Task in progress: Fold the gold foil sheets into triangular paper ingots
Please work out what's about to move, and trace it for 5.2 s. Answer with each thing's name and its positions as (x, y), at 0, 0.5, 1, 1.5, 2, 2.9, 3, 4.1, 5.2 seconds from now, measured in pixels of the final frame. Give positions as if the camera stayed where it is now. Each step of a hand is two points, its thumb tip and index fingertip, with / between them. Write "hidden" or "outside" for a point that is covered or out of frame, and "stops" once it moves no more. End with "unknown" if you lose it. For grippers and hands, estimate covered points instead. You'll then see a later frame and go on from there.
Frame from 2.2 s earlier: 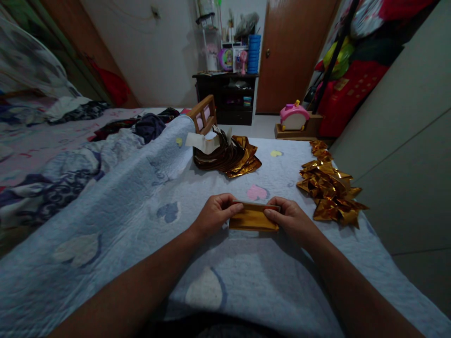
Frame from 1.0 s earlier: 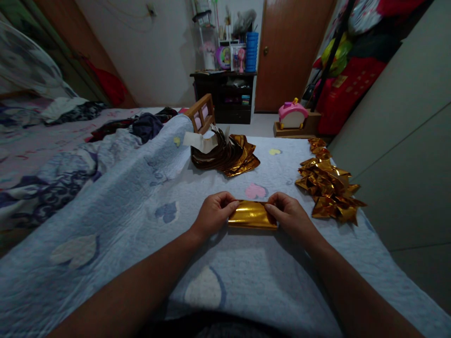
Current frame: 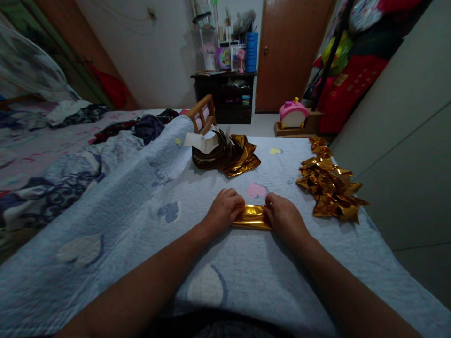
gold foil sheet with white backing: (252, 217) (252, 217) (250, 217) (251, 217) (253, 218) (254, 218) (254, 219) (252, 197) (257, 191)
left hand: (241, 207)/(243, 209) (248, 217)/(249, 214) (250, 229)/(248, 212) (248, 233)/(247, 211) (246, 236)/(247, 213) (244, 238)/(247, 216) (244, 239)/(247, 216) (242, 200)/(236, 197) (248, 202)/(242, 207)
right hand: (268, 207)/(265, 206) (259, 213)/(259, 217) (254, 221)/(258, 215) (247, 223)/(258, 215) (264, 226)/(269, 205) (269, 211)/(268, 204) (267, 212)/(268, 206) (262, 209)/(261, 199) (257, 207)/(262, 212)

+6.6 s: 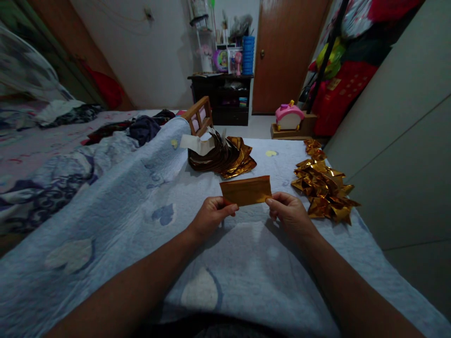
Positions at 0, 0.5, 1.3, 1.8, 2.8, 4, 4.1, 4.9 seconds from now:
gold foil sheet with white backing: (247, 191) (251, 201) (257, 192) (244, 194) (247, 210) stops
left hand: (241, 207)/(234, 215) (241, 213)/(240, 214) (244, 202)/(244, 199) (238, 194)/(237, 194) (241, 222)/(245, 220) (236, 215)/(234, 218) stops
right hand: (265, 200)/(269, 204) (264, 210)/(256, 196) (265, 196)/(265, 194) (255, 210)/(264, 189) (257, 219)/(252, 222) (260, 213)/(261, 219) stops

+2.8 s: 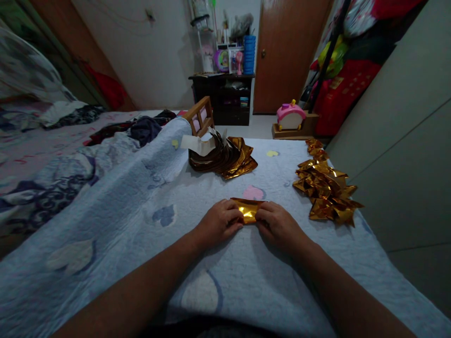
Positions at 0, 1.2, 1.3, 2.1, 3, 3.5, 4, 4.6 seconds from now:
left hand: (242, 223)/(246, 221) (237, 216)/(235, 219) (237, 216)/(235, 219) (239, 214)/(235, 217) (239, 213)/(236, 214) (241, 221)/(240, 222) (242, 230)/(251, 219) (241, 237)/(249, 225)
right hand: (258, 220)/(254, 223) (262, 214)/(262, 220) (262, 214)/(262, 220) (262, 214)/(263, 217) (265, 214)/(263, 214) (259, 216)/(257, 218) (259, 221)/(255, 223) (255, 212)/(253, 217)

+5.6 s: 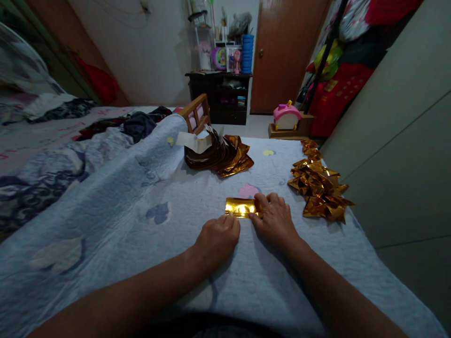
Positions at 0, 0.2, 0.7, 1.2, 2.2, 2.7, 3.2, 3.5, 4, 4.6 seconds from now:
gold foil sheet with white backing: (244, 207) (245, 207) (246, 208) (243, 208) (248, 205) (250, 201) (249, 206) (248, 208) (237, 188) (256, 195)
left hand: (229, 230)/(235, 229) (229, 229)/(234, 229) (233, 226)/(241, 220) (228, 229)/(233, 228) (238, 211)/(242, 210) (232, 205)/(239, 202) (237, 206)/(226, 180) (240, 206)/(234, 188) (234, 200)/(233, 190) (249, 213)/(248, 202)
right hand: (253, 212)/(254, 200) (259, 213)/(259, 196) (272, 209)/(265, 200) (250, 216)/(248, 220) (255, 215)/(250, 200) (255, 207)/(259, 192) (257, 204)/(260, 189) (259, 203)/(265, 179) (249, 220)/(242, 197) (251, 207)/(251, 194)

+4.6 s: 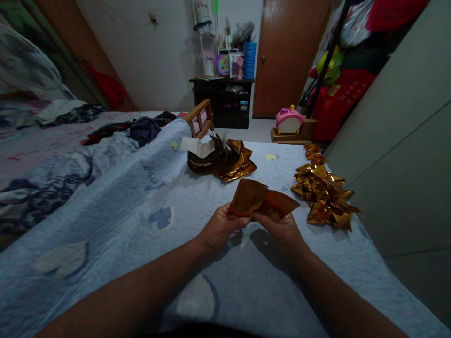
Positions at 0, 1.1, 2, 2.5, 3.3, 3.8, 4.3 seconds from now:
gold foil sheet with white backing: (259, 201) (252, 200) stops
left hand: (252, 219)/(251, 207) (239, 208)/(237, 204) (241, 206)/(242, 205) (240, 208)/(239, 206) (242, 210)/(235, 213) stops
right hand: (255, 213)/(254, 200) (268, 214)/(266, 194) (262, 210)/(262, 210) (265, 207)/(264, 207) (261, 205)/(269, 206) (262, 206)/(266, 192) (260, 206)/(258, 205)

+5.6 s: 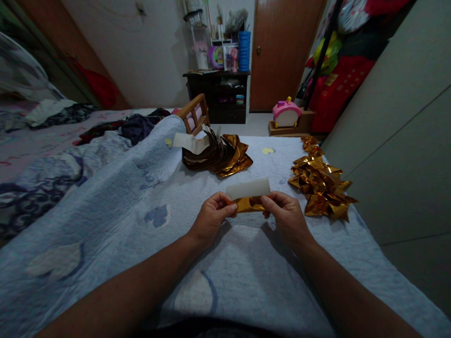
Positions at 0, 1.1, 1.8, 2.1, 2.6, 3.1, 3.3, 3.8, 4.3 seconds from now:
gold foil sheet with white backing: (248, 195) (248, 194) (245, 198) (245, 200) (245, 206) (249, 208) (247, 208) (243, 206) (242, 208)
left hand: (239, 206)/(230, 206) (238, 206)/(234, 208) (236, 204)/(233, 200) (235, 206)/(227, 191) (231, 213)/(231, 196) (237, 215)/(246, 215) (240, 219)/(246, 220) (234, 230)/(243, 219) (232, 232)/(237, 224)
right hand: (260, 197)/(261, 205) (262, 195)/(261, 198) (259, 196)/(260, 204) (261, 200)/(264, 210) (261, 206)/(262, 213) (262, 206)/(260, 203) (255, 209)/(252, 214) (244, 211)/(251, 209) (243, 213)/(251, 209)

